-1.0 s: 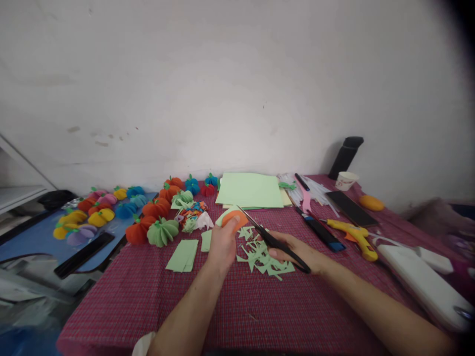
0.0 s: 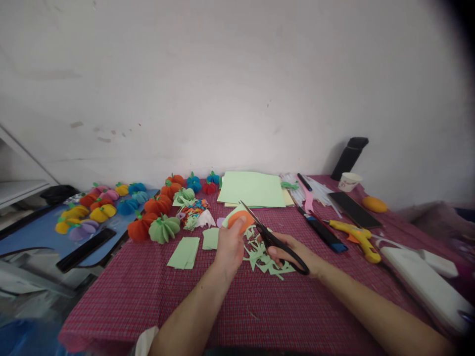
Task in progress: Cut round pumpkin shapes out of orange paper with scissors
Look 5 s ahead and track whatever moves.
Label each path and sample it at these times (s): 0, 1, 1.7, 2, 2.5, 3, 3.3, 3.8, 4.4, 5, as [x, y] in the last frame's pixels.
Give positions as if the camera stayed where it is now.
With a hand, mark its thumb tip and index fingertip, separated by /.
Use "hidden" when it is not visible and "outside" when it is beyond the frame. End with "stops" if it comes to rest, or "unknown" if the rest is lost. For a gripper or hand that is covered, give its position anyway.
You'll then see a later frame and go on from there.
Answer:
black-handled scissors: [268, 236] [271, 238] [285, 245] [304, 215] [273, 214] [277, 214] [277, 213] [277, 215] [309, 260] [302, 258]
orange template with green paper: [239, 219] [239, 219] [243, 220] [250, 225] [254, 229] [258, 230] [258, 230] [256, 229] [247, 224] [246, 224]
left hand: [245, 218]/[244, 218] [245, 219]/[246, 219] [250, 222]/[250, 219] [257, 227]/[258, 225] [265, 233]/[267, 230] [269, 235]/[271, 230] [266, 231]/[267, 226] [263, 228]/[263, 227] [251, 221]/[249, 220] [251, 221]/[249, 221]
right hand: [269, 250]/[259, 242] [271, 250]/[262, 244] [293, 260]/[278, 249] [293, 235]/[291, 217] [265, 234]/[266, 214] [271, 234]/[271, 216] [271, 234]/[271, 216] [269, 234]/[269, 214] [318, 281]/[298, 266] [306, 275]/[291, 265]

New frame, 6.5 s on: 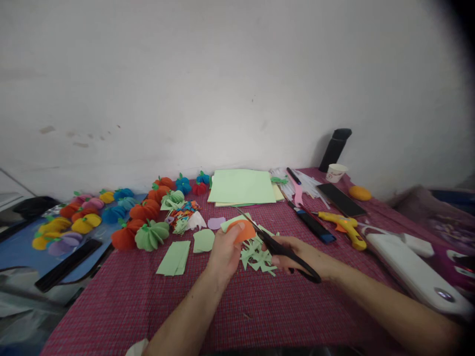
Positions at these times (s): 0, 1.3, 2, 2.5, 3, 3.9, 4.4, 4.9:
black-handled scissors: [273, 246] [279, 247] [279, 246] [282, 246] [283, 246] [285, 245] [290, 242] [290, 242]
orange template with green paper: [241, 229] [245, 233] [245, 233] [246, 235] [247, 236] [248, 237] [251, 239] [253, 242]
left hand: [244, 224]/[244, 224] [251, 230]/[250, 230] [251, 230]/[250, 230] [253, 231]/[252, 232] [254, 231]/[252, 233] [255, 234]/[253, 234] [257, 236]/[257, 235] [261, 240]/[261, 237]
right hand: [273, 260]/[264, 251] [284, 264]/[272, 254] [283, 263]/[272, 255] [286, 261]/[277, 257] unknown

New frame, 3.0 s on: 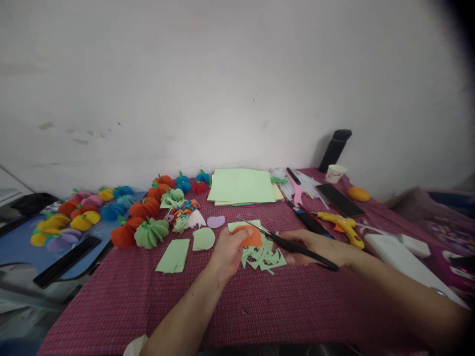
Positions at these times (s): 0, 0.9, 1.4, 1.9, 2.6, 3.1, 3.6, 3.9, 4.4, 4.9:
black-handled scissors: [283, 244] [285, 243] [289, 241] [289, 241] [289, 241] [290, 240] [292, 239] [300, 242] [301, 222] [264, 227]
orange template with green paper: [246, 234] [248, 236] [250, 237] [252, 240] [253, 243] [254, 243] [256, 247] stops
left hand: [254, 230]/[251, 231] [254, 232]/[253, 233] [257, 234]/[256, 234] [260, 239]/[261, 236] [261, 239]/[261, 237] [261, 241]/[261, 238] [263, 245]/[265, 239] [264, 245]/[265, 242] [264, 245]/[263, 243] [261, 248]/[262, 247]

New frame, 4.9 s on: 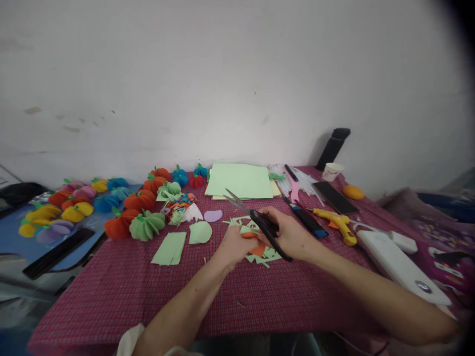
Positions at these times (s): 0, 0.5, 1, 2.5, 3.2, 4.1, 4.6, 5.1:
black-handled scissors: [261, 222] [259, 223] [272, 206] [280, 256] [265, 242] stops
orange template with green paper: [253, 241] [253, 241] [253, 221] [231, 219] [237, 224] stops
left hand: [257, 242]/[259, 241] [259, 247]/[258, 245] [262, 231]/[262, 223] [234, 213]/[233, 210] [242, 217]/[242, 217] stops
right hand: [261, 236]/[258, 218] [259, 238]/[255, 225] [264, 224]/[266, 207] [284, 275]/[273, 265] [265, 258]/[257, 250] [262, 257]/[258, 248] stops

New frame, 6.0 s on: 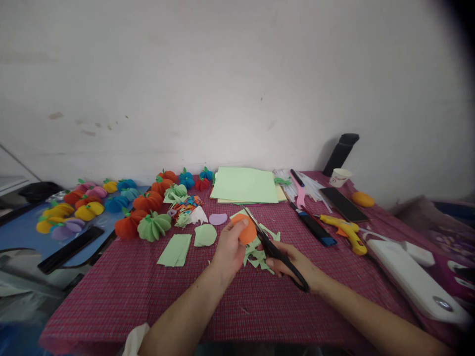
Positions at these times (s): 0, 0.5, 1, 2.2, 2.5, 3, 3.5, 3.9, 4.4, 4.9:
black-handled scissors: [269, 246] [270, 246] [272, 247] [293, 252] [293, 246] [273, 217] [273, 216] [276, 216] [286, 245] [285, 251]
orange template with green paper: [244, 227] [244, 228] [245, 227] [249, 233] [250, 234] [257, 240] [261, 243] [262, 240] [253, 238] [254, 241]
left hand: [248, 221]/[248, 223] [248, 221]/[247, 223] [249, 221]/[248, 222] [254, 230]/[255, 228] [256, 229]/[256, 227] [265, 237]/[265, 235] [269, 240]/[267, 240] [264, 232]/[263, 235] [255, 228]/[249, 231] [256, 231]/[249, 235]
right hand: [267, 262]/[261, 253] [267, 262]/[260, 254] [272, 262]/[262, 252] [293, 265]/[287, 267] [296, 260]/[286, 257] [265, 240]/[267, 218] [267, 239]/[266, 219] [265, 235]/[269, 218] [292, 261]/[279, 253] [292, 271]/[275, 258]

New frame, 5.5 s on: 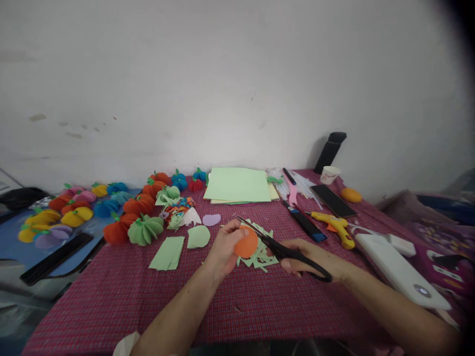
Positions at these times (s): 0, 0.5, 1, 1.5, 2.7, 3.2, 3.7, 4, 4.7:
black-handled scissors: [276, 248] [275, 247] [276, 248] [279, 249] [289, 244] [289, 241] [271, 245] stops
orange template with green paper: [246, 240] [246, 240] [246, 242] [247, 242] [249, 245] [248, 244] [230, 221] [233, 223] [250, 218]
left hand: [248, 231]/[242, 235] [247, 232]/[241, 235] [247, 232]/[241, 235] [248, 233]/[241, 235] [252, 237]/[247, 236] [253, 236]/[246, 238] [230, 216]/[228, 215] [234, 216]/[230, 218] [243, 225]/[239, 211]
right hand: [282, 265]/[269, 257] [282, 265]/[268, 255] [282, 265]/[268, 256] [284, 266]/[272, 259] [296, 260]/[287, 256] [293, 252]/[287, 252] [280, 248]/[274, 243] [254, 221]/[248, 224] [255, 225]/[253, 226]

